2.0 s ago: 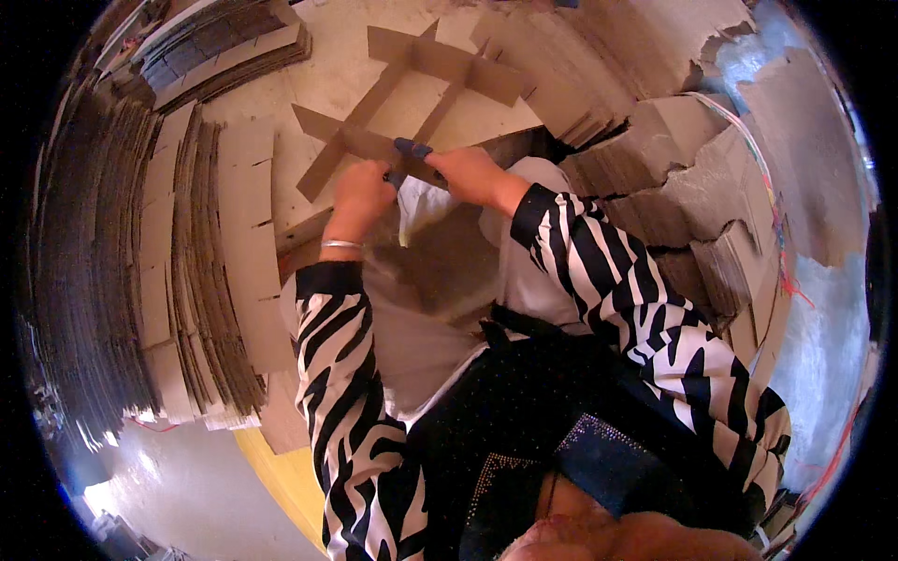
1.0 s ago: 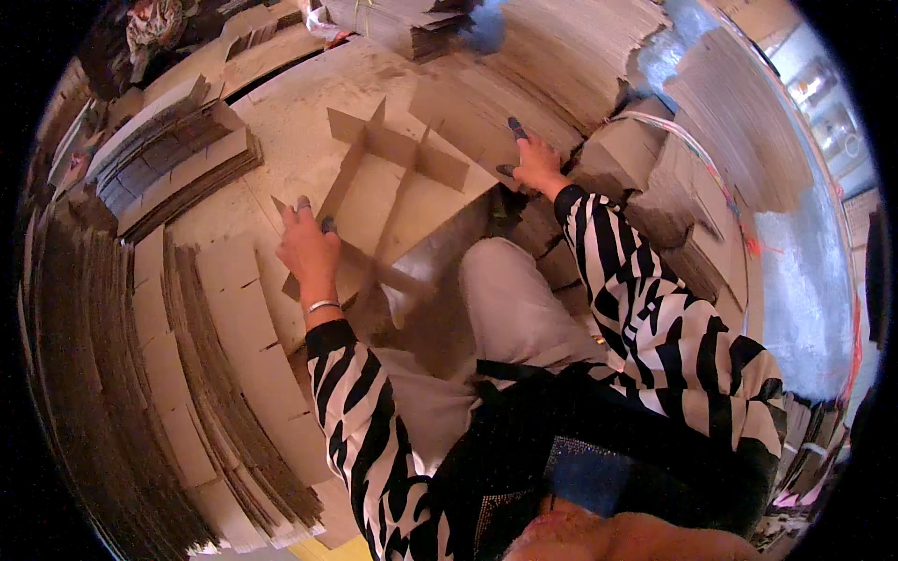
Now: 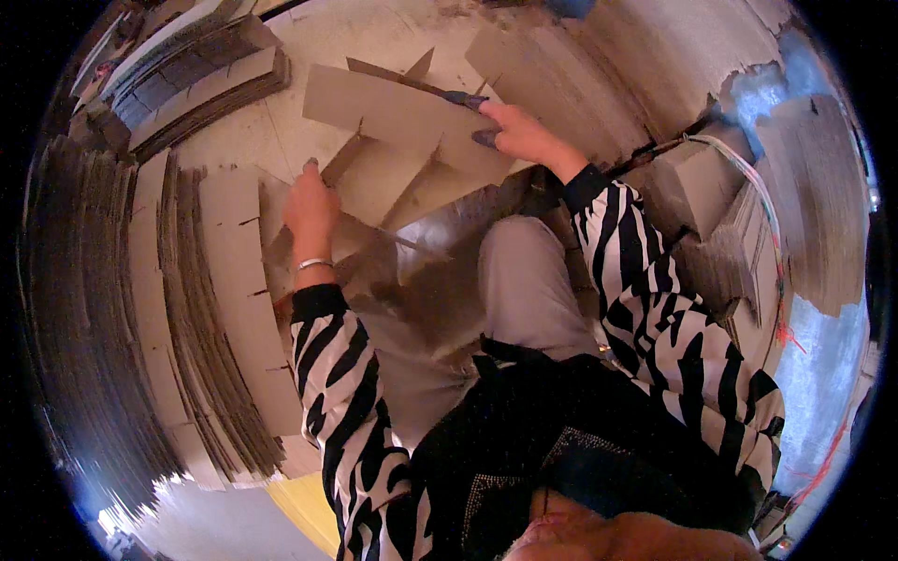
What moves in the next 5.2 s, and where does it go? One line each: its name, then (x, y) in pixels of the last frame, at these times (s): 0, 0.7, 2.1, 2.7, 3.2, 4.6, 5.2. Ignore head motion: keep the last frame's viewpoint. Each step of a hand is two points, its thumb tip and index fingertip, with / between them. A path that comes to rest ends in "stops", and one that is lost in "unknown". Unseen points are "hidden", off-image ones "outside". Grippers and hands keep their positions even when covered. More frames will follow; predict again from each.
cardboard divider grid: (372, 189) (396, 160) (94, 275) (146, 295) stops
short slotted cardboard strip: (404, 119) (388, 135) hidden hidden hidden hidden hidden
short slotted cardboard strip: (519, 98) (519, 98) (521, 66) (408, 128) (333, 153) (373, 153) (355, 170)
long slotted cardboard strip: hidden hidden (254, 326) (244, 279) (327, 240) (400, 226) (404, 228)
long slotted cardboard strip: hidden hidden hidden hidden (242, 300) (258, 276) (325, 222)
left hand: (318, 189)/(313, 167) (323, 173)/(310, 154) (140, 376)/(116, 332) (266, 260)/(238, 244) (325, 246)/(322, 237) (276, 253)/(265, 239) (321, 196)/(320, 195)
right hand: (481, 137)/(472, 116) (470, 182)/(456, 168) (562, 118)/(562, 106) (485, 170)/(472, 156) (446, 193)/(430, 183) (457, 178)/(443, 173) (441, 195)/(427, 190)

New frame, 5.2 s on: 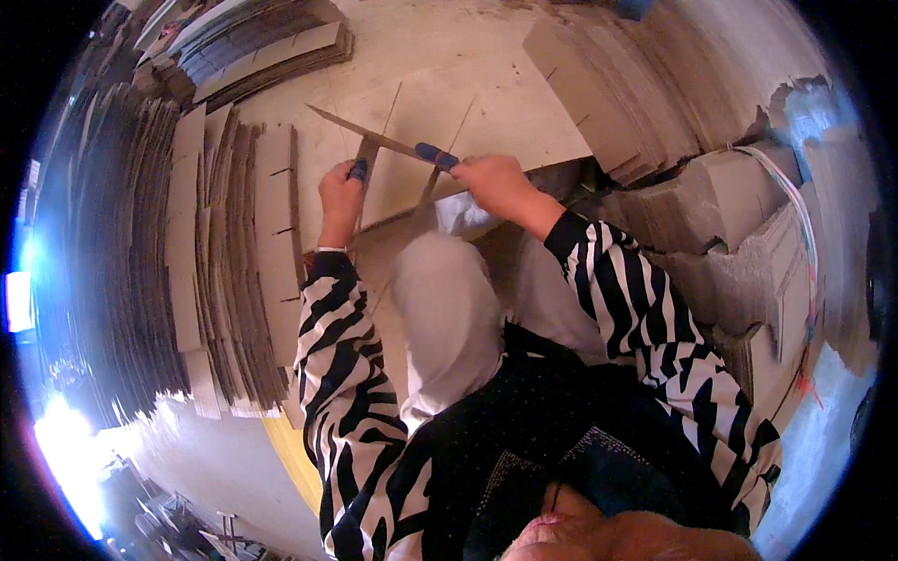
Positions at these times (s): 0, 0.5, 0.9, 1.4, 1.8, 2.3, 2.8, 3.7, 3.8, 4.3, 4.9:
short slotted cardboard strip: (386, 142) (379, 111) (444, 97) (418, 73) (441, 71) (465, 56) (448, 64) (453, 69) (467, 61) (450, 73) (468, 75)
long slotted cardboard strip: (425, 203) (404, 188) (430, 176) (406, 164) (410, 190) (429, 169) (447, 120) (445, 144) (457, 135) (427, 175) (448, 163)
long slotted cardboard strip: (356, 189) (343, 190) (391, 161) (365, 150) (354, 177) (393, 102) (370, 128) (384, 120) (396, 109) (369, 144) (383, 135)
short slotted cardboard strip: (578, 95) (578, 95) (578, 95) (449, 61) (384, 148) (399, 136) (372, 158) (416, 183) (416, 174) (395, 200) (404, 190)
short slotted cardboard strip: hidden hidden hidden hidden (563, 95) (563, 95) (563, 95) (563, 95) (592, 79) (426, 92) (430, 90)
left hand: (357, 166)/(358, 166) (305, 189)/(298, 168) (347, 266)/(329, 242) (345, 204)/(338, 189) (339, 201)/(336, 196) (352, 170)/(341, 161) (400, 206)/(397, 193) (350, 150)/(338, 135) (371, 140)/(363, 130) (353, 164)/(350, 160) (367, 158)/(362, 158)
right hand: (470, 180)/(457, 173) (452, 138)/(441, 129) (600, 137)/(614, 111) (532, 109)/(532, 86) (462, 153)/(456, 135) (451, 144)/(431, 129) (450, 167)/(431, 158) (560, 126)/(571, 101) (601, 127)/(608, 106) (471, 118)/(469, 101) (501, 149)/(487, 133)

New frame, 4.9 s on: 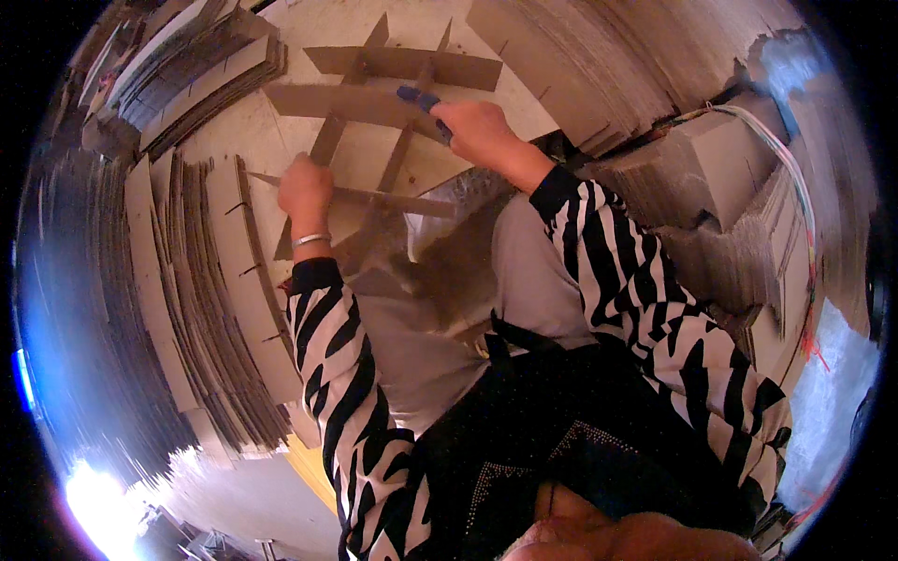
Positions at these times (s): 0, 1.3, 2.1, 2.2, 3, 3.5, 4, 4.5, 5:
long slotted cardboard strip: (397, 158) (388, 111) hidden hidden hidden hidden hidden hidden hidden
long slotted cardboard strip: (326, 143) (379, 104) hidden hidden hidden hidden hidden hidden hidden
short slotted cardboard strip: (526, 73) (526, 73) (507, 61) (460, 41) (338, 140) (321, 134) (347, 135) (336, 140) (377, 111)
long slotted cardboard strip: hidden hidden (238, 292) (238, 292) (264, 245) (314, 189) (345, 195) (378, 180) (392, 190)
long slotted cardboard strip: hidden hidden hidden hidden (253, 257) (295, 193) (320, 185) (325, 198) (320, 218)
left hand: (313, 170)/(309, 171) (371, 182)/(368, 149) (182, 372)/(166, 346) (184, 363)/(166, 337) (281, 235)/(270, 223) (318, 204)/(308, 194) (323, 192)/(324, 182) (354, 183)/(363, 178) (341, 233)/(328, 212)
right hand: (450, 134)/(432, 120) (396, 141)/(381, 131) (551, 78)/(546, 60) (538, 84)/(527, 66) (445, 161)/(431, 151) (435, 168)/(417, 159) (434, 163)/(422, 158) (435, 165)/(417, 157) (466, 156)/(451, 142)

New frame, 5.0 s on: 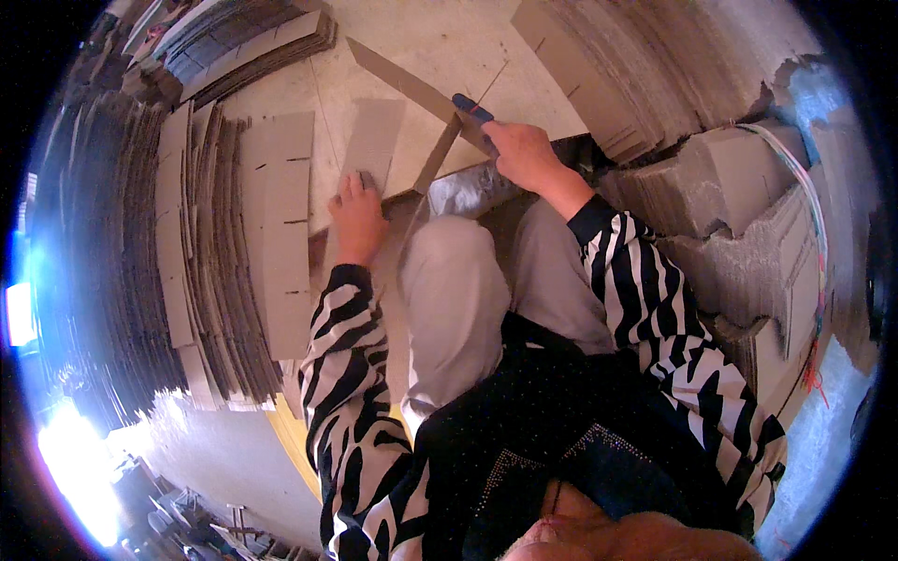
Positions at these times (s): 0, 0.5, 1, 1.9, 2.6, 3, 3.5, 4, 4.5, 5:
short slotted cardboard strip: (421, 93) (366, 114) (388, 125) (463, 53) (461, 49) (469, 47) (476, 50) (472, 50) (481, 55) (464, 62)
long slotted cardboard strip: (428, 171) (406, 182) (423, 184) (436, 128) (445, 111) (440, 127) (445, 122) (439, 120) (458, 121) (439, 138)
long slotted cardboard strip: (358, 189) (352, 179) (356, 181) (393, 126) (379, 103) (371, 105) stops
short slotted cardboard strip: (568, 77) (568, 77) (568, 77) (565, 46) (373, 133) (375, 131) (383, 138) (378, 134) (402, 149) (397, 173)
short slotted cardboard strip: hidden hidden hidden hidden (581, 83) (581, 83) (581, 83) (581, 83) (581, 83) (572, 57)
left hand: (375, 207)/(367, 185) (341, 168)/(351, 155) (338, 162)/(345, 153) (353, 192)/(345, 181) (339, 171)/(331, 164) (393, 195)/(388, 182) (400, 197)/(401, 179) (339, 171)/(334, 159) (330, 174)/(321, 162) (358, 139)/(351, 133)
right hand: (502, 151)/(490, 135) (463, 157)/(449, 147) (480, 157)/(462, 147) (586, 84)/(586, 70) (464, 158)/(447, 141) (469, 171)/(455, 157) (482, 183)/(470, 173) (470, 179)/(461, 172) (486, 172)/(484, 153) (608, 99)/(607, 77)

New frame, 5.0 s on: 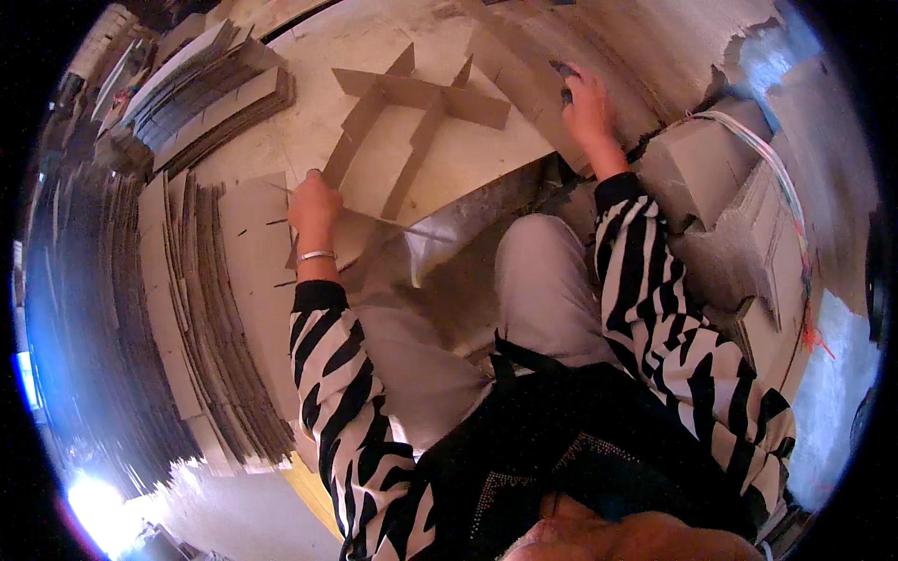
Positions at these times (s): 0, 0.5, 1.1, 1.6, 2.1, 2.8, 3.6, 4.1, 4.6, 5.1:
short slotted cardboard strip: (421, 95) (404, 86) (434, 85) (432, 75) hidden hidden hidden hidden hidden hidden
long slotted cardboard strip: (407, 175) (404, 186) (413, 168) (406, 139) hidden hidden hidden hidden hidden hidden
long slotted cardboard strip: (340, 157) (340, 164) (349, 152) (393, 138) hidden hidden hidden hidden hidden hidden
short slotted cardboard strip: (526, 73) (391, 126) (381, 129) hidden hidden hidden hidden hidden hidden hidden
short slotted cardboard strip: hidden hidden (532, 90) (532, 90) (540, 79) (442, 101) (324, 173) (312, 197) (351, 173) (321, 191)
long slotted cardboard strip: hidden hidden hidden hidden (257, 307) (257, 307) (321, 262) (355, 244) (378, 248) (368, 267)
long slotted cardboard strip: hidden hidden hidden hidden hidden hidden (254, 307) (254, 307) (254, 307) (269, 259)
left hand: (328, 188)/(320, 182) (325, 189)/(319, 186) (333, 176)/(324, 175) (389, 201)/(371, 170) (169, 298)/(147, 255) (208, 323)/(187, 301) (332, 263)/(328, 258) (356, 244)/(359, 242) (301, 239)/(289, 231) (277, 253)/(274, 245)
right hand: (568, 110)/(564, 88) (466, 134)/(452, 114) (463, 161)/(452, 149) (422, 169)/(412, 148) (591, 118)/(594, 104) (510, 126)/(499, 110) (440, 203)/(422, 194) (421, 207)/(408, 202) (432, 199)/(415, 192) (431, 210)/(408, 202)

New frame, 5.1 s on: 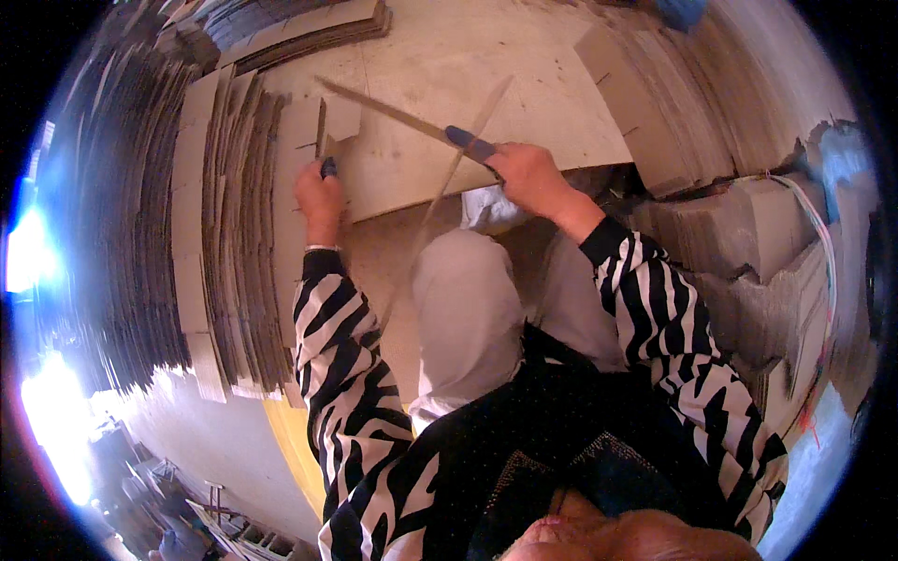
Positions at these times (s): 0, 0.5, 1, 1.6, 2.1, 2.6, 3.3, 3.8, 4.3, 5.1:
short slotted cardboard strip: (404, 119) (396, 123) (440, 115) (500, 85) (500, 85) (500, 85) (512, 52) (515, 53) (531, 55) (515, 59)
long slotted cardboard strip: (435, 203) (443, 191) (462, 183) (474, 155) (474, 155) (474, 155) (475, 162) (499, 121) (518, 124) (497, 133)
long slotted cardboard strip: (323, 175) (386, 177) (401, 168) (415, 157) (415, 157) (415, 157) (405, 129) (420, 103) (436, 102) (428, 113)
short slotted cardboard strip: (627, 112) (627, 112) (627, 112) (627, 112) (650, 94) (469, 103) (472, 117) (459, 122) (479, 131) (466, 152)
left hand: (330, 172)/(329, 164) (379, 159)/(388, 151) (367, 141)/(374, 134) (358, 253)/(350, 228) (365, 230)/(347, 212) (387, 182)/(361, 164) (374, 164)/(371, 157) (440, 186)/(437, 174) (399, 151)/(391, 133) (376, 170)/(370, 154)
right hand: (504, 171)/(484, 156) (506, 170)/(490, 160) (515, 156)/(496, 144) (618, 139)/(629, 119) (660, 145)/(670, 127) (531, 135)/(522, 112) (526, 159)/(507, 137) (522, 173)/(501, 155) (525, 186)/(512, 176) (504, 192)/(498, 174)

